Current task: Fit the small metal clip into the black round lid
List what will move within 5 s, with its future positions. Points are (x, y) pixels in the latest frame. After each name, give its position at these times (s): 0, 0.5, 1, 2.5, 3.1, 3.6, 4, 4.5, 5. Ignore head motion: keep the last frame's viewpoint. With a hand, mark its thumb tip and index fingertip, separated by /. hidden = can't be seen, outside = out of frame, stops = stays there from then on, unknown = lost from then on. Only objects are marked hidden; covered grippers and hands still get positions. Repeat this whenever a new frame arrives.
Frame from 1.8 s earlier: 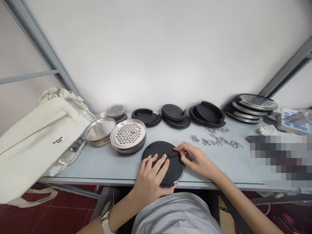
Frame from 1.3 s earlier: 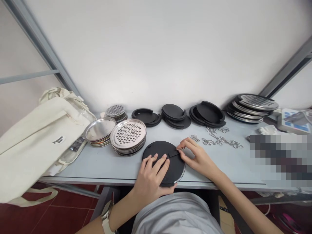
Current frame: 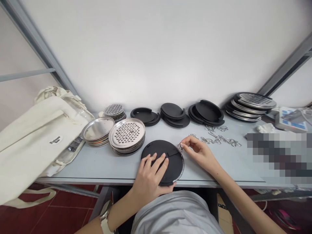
right hand: (182, 144)/(182, 147) (182, 146)/(181, 147) (183, 146)/(186, 149) (181, 144)/(179, 147) (180, 146)/(177, 148) (179, 148)/(175, 149) (179, 149)/(176, 149) (180, 153)/(178, 150) (180, 154)/(178, 151)

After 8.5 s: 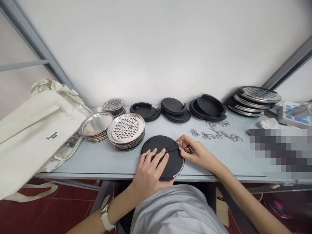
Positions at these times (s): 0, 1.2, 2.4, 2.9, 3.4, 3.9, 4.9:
small metal wire clip: (179, 144) (178, 144) (180, 146) (186, 148) (183, 140) (177, 144) (180, 142)
right hand: (179, 149)/(177, 145) (179, 149)/(176, 145) (179, 149)/(178, 147) (184, 139)/(183, 141) (186, 137)/(186, 137) (182, 142)/(181, 141) (185, 140)/(182, 139)

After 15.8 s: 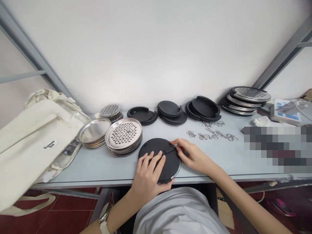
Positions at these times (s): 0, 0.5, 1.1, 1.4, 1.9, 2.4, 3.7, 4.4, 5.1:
right hand: (177, 149)/(171, 146) (176, 150)/(172, 146) (177, 147)/(173, 149) (178, 147)/(176, 150) (177, 146)/(175, 147) stops

